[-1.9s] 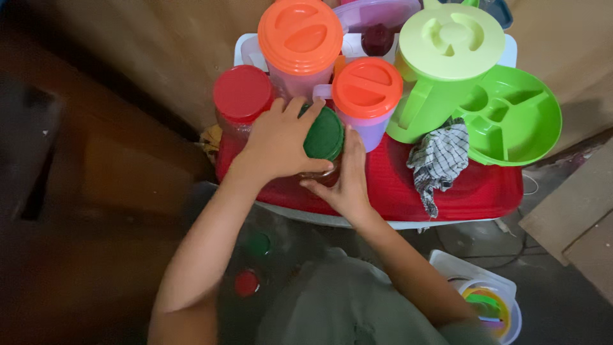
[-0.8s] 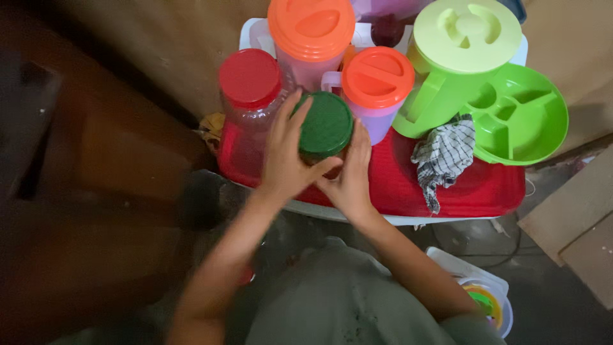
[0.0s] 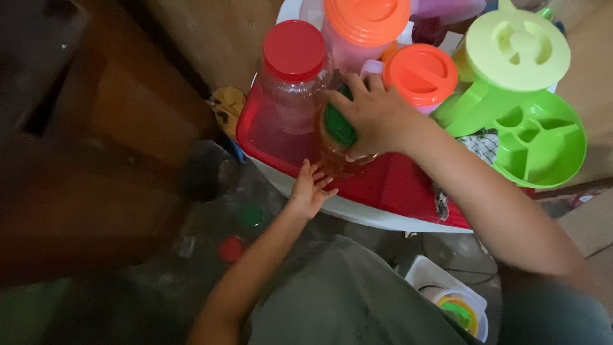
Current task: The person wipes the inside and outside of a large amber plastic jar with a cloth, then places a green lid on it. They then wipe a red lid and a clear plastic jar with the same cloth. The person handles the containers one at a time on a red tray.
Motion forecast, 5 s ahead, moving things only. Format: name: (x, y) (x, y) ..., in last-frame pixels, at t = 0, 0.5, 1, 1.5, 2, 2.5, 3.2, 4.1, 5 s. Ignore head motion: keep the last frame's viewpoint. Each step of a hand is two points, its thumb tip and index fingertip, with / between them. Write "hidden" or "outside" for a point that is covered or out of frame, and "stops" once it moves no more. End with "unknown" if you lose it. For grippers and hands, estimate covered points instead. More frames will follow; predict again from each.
large amber plastic jar: (345, 137) (348, 158) (384, 172) (330, 196) (216, 274) (200, 330) (189, 322) (185, 306) hidden
green jar lid: (345, 117) (382, 166) (470, 181) (402, 167) (233, 248) (198, 319) (185, 317) (174, 304) hidden
left hand: (305, 162)/(318, 165) (305, 154)/(318, 159) (301, 167)/(306, 159) (245, 221)/(268, 200) (184, 300)/(184, 293) (183, 343)/(199, 312) (169, 341)/(177, 315) (184, 332)/(195, 319) (316, 85)/(302, 64)
right hand: (356, 159)/(326, 92) (381, 202)/(365, 145) (439, 217)/(470, 140) (394, 216)/(385, 137) (248, 284)/(204, 230) (222, 335)/(178, 320) (204, 330)/(170, 319) (202, 311)/(185, 305) (336, 151)/(332, 131)

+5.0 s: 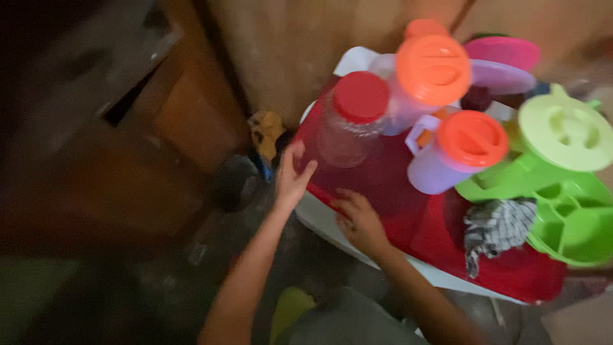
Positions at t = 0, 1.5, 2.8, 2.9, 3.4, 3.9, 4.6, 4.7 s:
clear ribbed plastic jar: (350, 127) (323, 146) (353, 162) stops
red jar lid: (361, 96) (339, 153) (356, 143) stops
large pitcher with orange lid: (421, 84) (357, 86) (353, 89) stops
left hand: (314, 162)/(300, 143) (345, 178)/(319, 134) (356, 168)/(341, 120) (352, 168)/(344, 120) (353, 172)/(347, 117) (366, 168)/(344, 123) (355, 171)/(342, 118) (355, 170)/(338, 116)
right hand: (337, 218)/(332, 201) (362, 119)/(355, 62) (377, 129)/(387, 79) (367, 157)/(397, 114) (334, 184)/(392, 145) (332, 180)/(392, 148) stops

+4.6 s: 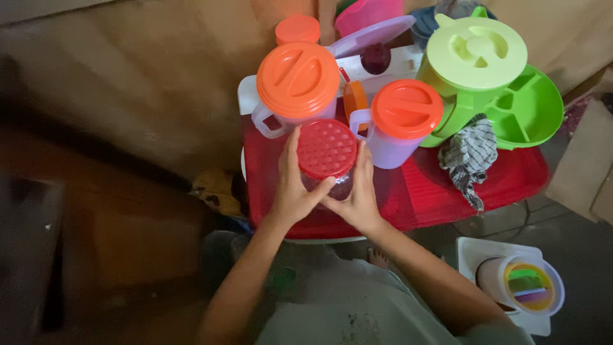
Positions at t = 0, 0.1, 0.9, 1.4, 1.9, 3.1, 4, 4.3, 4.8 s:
red jar lid: (327, 149) (325, 147) (323, 147) (324, 148) (333, 135) (404, 194) (459, 190) (474, 183) (474, 187)
checkered cloth: (469, 155) (469, 155) (469, 155) (469, 155) (469, 155) (492, 165) (574, 171) (574, 165) (578, 161)
left hand: (334, 179)/(297, 129) (334, 178)/(292, 128) (349, 172)/(289, 132) (336, 184)/(284, 145) (356, 162)/(301, 122) (370, 186)/(399, 161) (443, 160)/(469, 146) (450, 163)/(474, 146) (453, 165)/(473, 154)
right hand: (318, 198)/(365, 141) (316, 197)/(366, 141) (313, 196)/(362, 143) (318, 192)/(364, 142) (316, 194)/(358, 143) (485, 161)/(494, 138) (483, 211)/(491, 194) (499, 191)/(503, 174) (507, 175)/(514, 159)

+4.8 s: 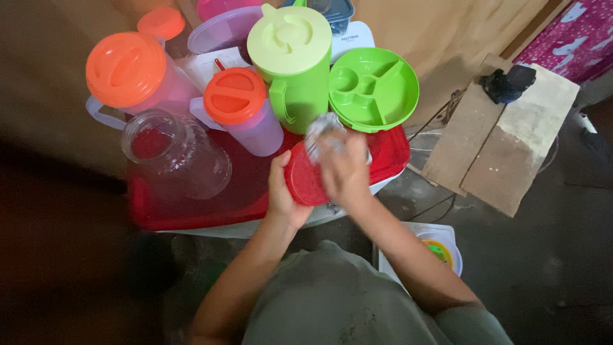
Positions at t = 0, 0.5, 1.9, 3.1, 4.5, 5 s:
red jar lid: (311, 173) (309, 193) (322, 159) (326, 191) (326, 184) (319, 194)
checkered cloth: (328, 142) (323, 146) (343, 216) (348, 220) (320, 242) (308, 247)
left hand: (286, 153)/(312, 142) (292, 170)/(326, 159) (276, 163)/(286, 139) (305, 180)/(340, 151) (291, 184)/(330, 165) (303, 204)/(324, 159)
right hand: (322, 160)/(317, 144) (317, 173)/(317, 163) (336, 181)/(345, 159) (348, 195)/(343, 175) (310, 218)/(308, 206) (316, 221)/(321, 213)

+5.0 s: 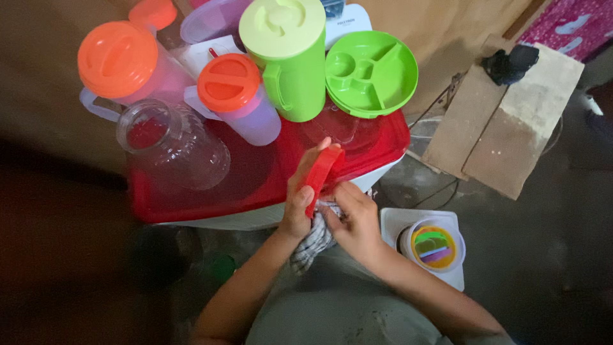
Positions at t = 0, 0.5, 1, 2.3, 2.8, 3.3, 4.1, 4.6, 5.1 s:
clear ribbed plastic jar: (174, 146) (174, 146) (174, 146) (144, 149) (124, 172) (111, 198) (122, 198) (108, 200) (129, 194)
red jar lid: (324, 178) (308, 156) (314, 144) (278, 154) stops
checkered cloth: (315, 235) (403, 214) (389, 201) (277, 216) (238, 196) (140, 211) (187, 188) (140, 204) (180, 195)
left hand: (308, 189)/(326, 144) (275, 148)/(313, 137) (333, 163)/(323, 131) (184, 182)/(171, 163) (166, 209)/(148, 195) (150, 235)/(134, 225) (148, 240)/(130, 237) (137, 241)/(129, 233) (109, 207)/(136, 219)
right hand: (322, 208)/(326, 199) (407, 168)/(383, 164) (396, 160)/(374, 161) (284, 182)/(268, 183) (242, 161)/(231, 157) (140, 189)/(127, 162) (174, 156)/(175, 144) (128, 196)/(110, 168) (166, 163)/(167, 146)

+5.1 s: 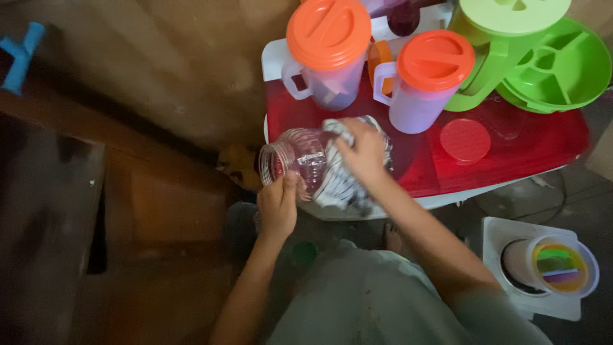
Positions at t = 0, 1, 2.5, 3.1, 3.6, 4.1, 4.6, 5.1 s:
clear ribbed plastic jar: (319, 163) (319, 154) (324, 168) (318, 166) (322, 166) (318, 165) (327, 172) (335, 168)
checkered cloth: (347, 170) (321, 156) (356, 168) (343, 169) (311, 169) (366, 168) (365, 171) (341, 165)
left hand: (290, 173)/(298, 188) (273, 182)/(292, 181) (290, 183)/(300, 194) (285, 189)/(299, 188) (289, 191)/(289, 207) (286, 178)/(302, 191) (283, 158)/(306, 170) (294, 164)/(310, 164)
right hand: (339, 136)/(341, 117) (286, 185)/(285, 158) (349, 145)/(348, 122) (331, 144)/(331, 120) (301, 176)/(290, 146) (368, 138)/(365, 127) (366, 149)/(369, 126) (332, 177)/(327, 146)

